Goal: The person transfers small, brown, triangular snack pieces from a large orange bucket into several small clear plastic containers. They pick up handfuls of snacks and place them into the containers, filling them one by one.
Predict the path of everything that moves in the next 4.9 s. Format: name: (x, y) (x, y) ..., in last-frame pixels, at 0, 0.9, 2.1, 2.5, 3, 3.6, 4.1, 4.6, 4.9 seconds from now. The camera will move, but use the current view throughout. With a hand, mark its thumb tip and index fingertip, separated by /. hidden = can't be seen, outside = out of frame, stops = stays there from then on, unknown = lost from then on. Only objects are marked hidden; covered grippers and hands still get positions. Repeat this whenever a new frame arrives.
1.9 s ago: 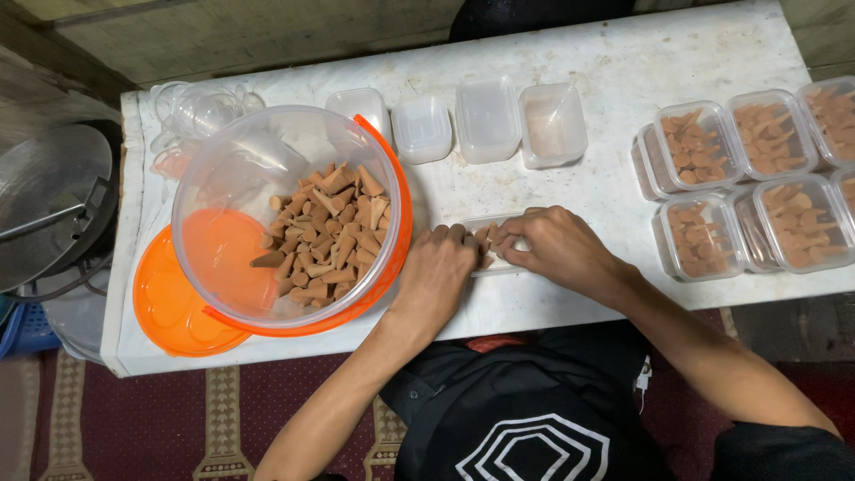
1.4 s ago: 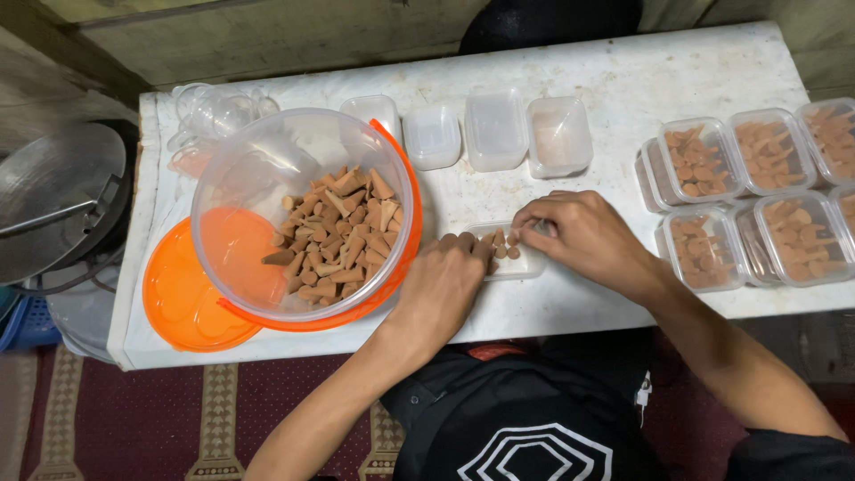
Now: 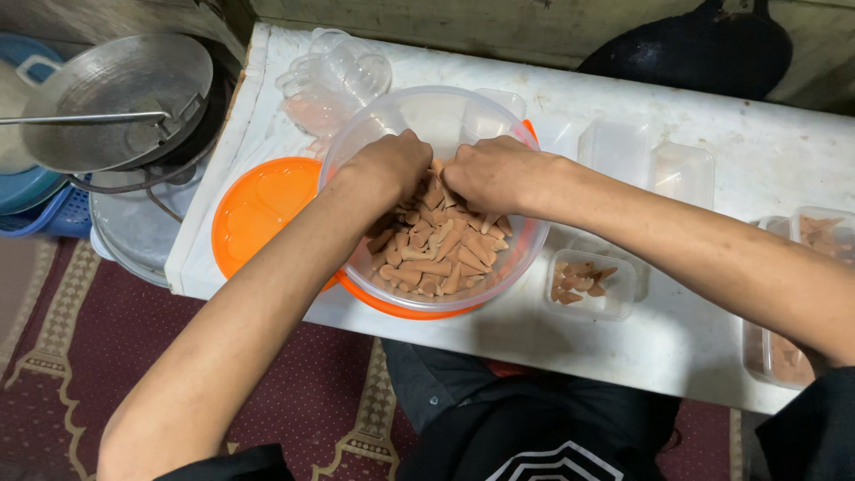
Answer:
brown cone-shaped snack piece: hidden hidden (637, 266) (635, 280) (612, 277) (605, 274) stops
brown cone-shaped snack piece: hidden hidden (693, 251) (655, 302) (608, 302) (598, 301) stops
left hand: (398, 180)/(409, 174) (401, 194)/(403, 181) (683, 270)/(660, 262) (631, 308)/(635, 308) (610, 298)/(611, 296) (595, 294)/(595, 297) (594, 296)/(590, 296) (599, 298)/(591, 298) (602, 303)/(600, 294)
right hand: (477, 202)/(477, 196) (515, 206)/(506, 207) (753, 255)/(741, 251) (693, 303)/(681, 294) (629, 307)/(629, 309) (620, 306)/(619, 304) (622, 307)/(625, 307) (621, 308)/(622, 311) (640, 294)/(639, 296)

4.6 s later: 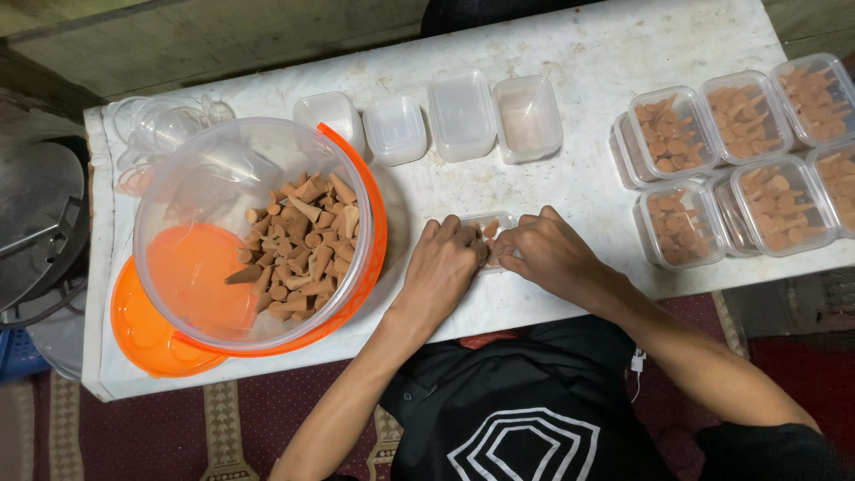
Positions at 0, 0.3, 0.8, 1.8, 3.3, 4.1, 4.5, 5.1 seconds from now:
brown cone-shaped snack piece: hidden hidden hidden hidden hidden (304, 223) (292, 224) (332, 204)
left hand: (485, 256)/(480, 257) (480, 262)/(477, 254) (453, 255)/(459, 250) (233, 230)/(245, 216) (254, 237)/(259, 227) (241, 267)/(250, 248) (254, 223)/(254, 217) (245, 246)/(248, 204)
right hand: (506, 258)/(508, 260) (511, 240)/(512, 242) (509, 235)/(510, 238) (346, 260)/(344, 241) (344, 220)/(346, 195) (316, 244)/(322, 221) (310, 238)/(296, 223) (342, 215)/(314, 196)

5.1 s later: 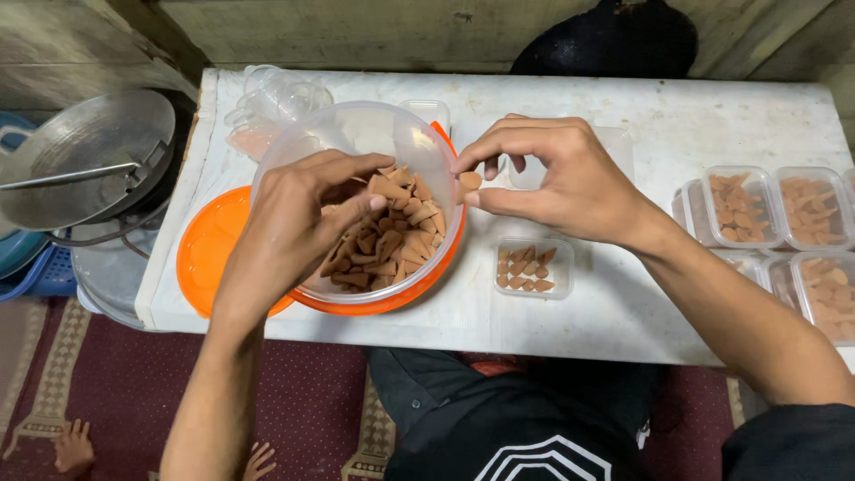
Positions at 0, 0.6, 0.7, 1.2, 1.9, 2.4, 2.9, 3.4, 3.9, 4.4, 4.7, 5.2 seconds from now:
brown cone-shaped snack piece: (389, 188) (534, 249) (532, 249) hidden hidden hidden hidden hidden hidden hidden hidden hidden
brown cone-shaped snack piece: (468, 184) (576, 238) (569, 246) (540, 253) (537, 256) (542, 258) (543, 253) hidden hidden hidden hidden hidden
left hand: (382, 203)/(392, 169) (522, 262)/(534, 252) (520, 261)/(527, 250) (524, 264)/(520, 254) (521, 265)/(523, 255) (522, 268)/(525, 255) (522, 271)/(527, 256) (524, 267)/(522, 258) (522, 269)/(519, 259) (524, 267)/(521, 254) (517, 261)/(521, 253) (532, 283)/(532, 271)
right hand: (472, 196)/(456, 174) (586, 242)/(578, 222) (573, 247)/(565, 231) (545, 253)/(543, 245) (541, 254)/(540, 253) (557, 264)/(554, 253) (541, 260)/(550, 249) (538, 259)/(543, 252) (542, 259)/(543, 256) (542, 256)/(541, 251) (553, 248)/(555, 247) (568, 234)/(568, 235)

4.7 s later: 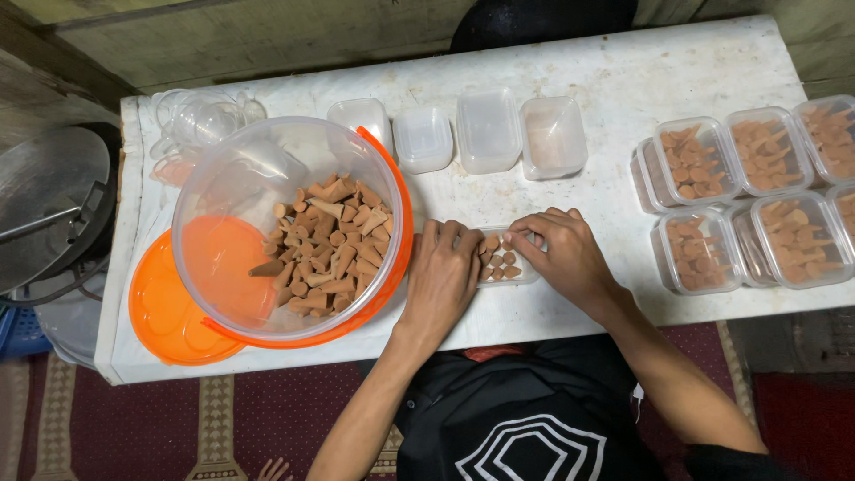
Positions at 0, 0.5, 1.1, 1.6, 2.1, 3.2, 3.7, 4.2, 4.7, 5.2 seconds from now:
brown cone-shaped snack piece: hidden hidden hidden hidden hidden (450, 213) (533, 231) (527, 242) stops
left hand: (474, 256)/(478, 246) (486, 281)/(486, 267) (239, 210)/(271, 204) (305, 237)/(304, 221) (278, 217)/(277, 210) (366, 291)/(378, 267) (495, 265)/(499, 257) (506, 246)/(504, 238) (512, 255)/(505, 243) (504, 250)/(507, 243)
right hand: (509, 236)/(511, 234) (515, 224)/(517, 225) (342, 233)/(335, 222) (362, 198)/(367, 201) (362, 197)/(372, 198) (461, 225)/(443, 180) (543, 239)/(536, 219) (532, 244)/(529, 232) (527, 246)/(524, 237) (531, 258)/(529, 244)

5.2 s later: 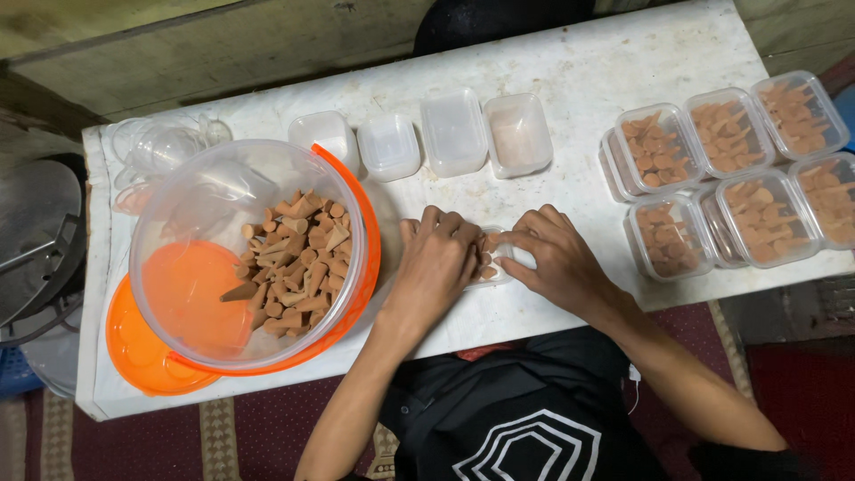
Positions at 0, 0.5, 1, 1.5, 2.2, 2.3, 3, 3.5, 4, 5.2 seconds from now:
left hand: (472, 253)/(475, 246) (445, 266)/(457, 253) (460, 286)/(467, 277) (223, 279)/(246, 259) (252, 312)/(258, 279) (263, 315)/(257, 285) (290, 313)/(274, 292) (283, 304)/(271, 280) (295, 312)/(312, 294) (305, 305)/(298, 289)
right hand: (501, 259)/(498, 245) (500, 254)/(495, 245) (495, 245)/(494, 241) (335, 267)/(331, 242) (353, 244)/(341, 231) (356, 248)/(344, 231) (295, 246)/(310, 240) (349, 272)/(344, 253) (327, 243)/(328, 236) (382, 238)/(358, 216)

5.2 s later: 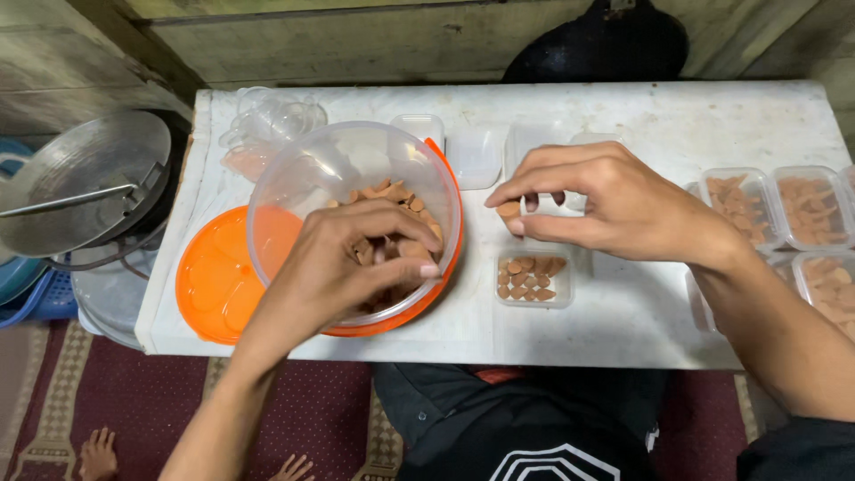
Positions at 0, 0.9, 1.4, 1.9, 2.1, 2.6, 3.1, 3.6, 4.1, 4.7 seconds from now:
brown cone-shaped snack piece: (509, 211) (539, 279) (541, 278) hidden hidden hidden hidden hidden hidden hidden
left hand: (442, 270)/(435, 255) (519, 281)/(517, 279) (512, 290)/(518, 285) (520, 290)/(514, 278) (517, 275)/(514, 272) (521, 285)/(515, 279) (518, 285)/(518, 279) (518, 285)/(520, 277) (521, 276)/(522, 271) (528, 342)/(531, 327)
right hand: (514, 227)/(491, 204) (540, 288)/(535, 277) (553, 290)/(547, 278) (550, 289)/(548, 285) (549, 286)/(551, 287) (543, 282)/(544, 287) (543, 281)/(540, 274) (541, 283)/(541, 277) (557, 273)/(553, 266) (580, 240)/(589, 247)

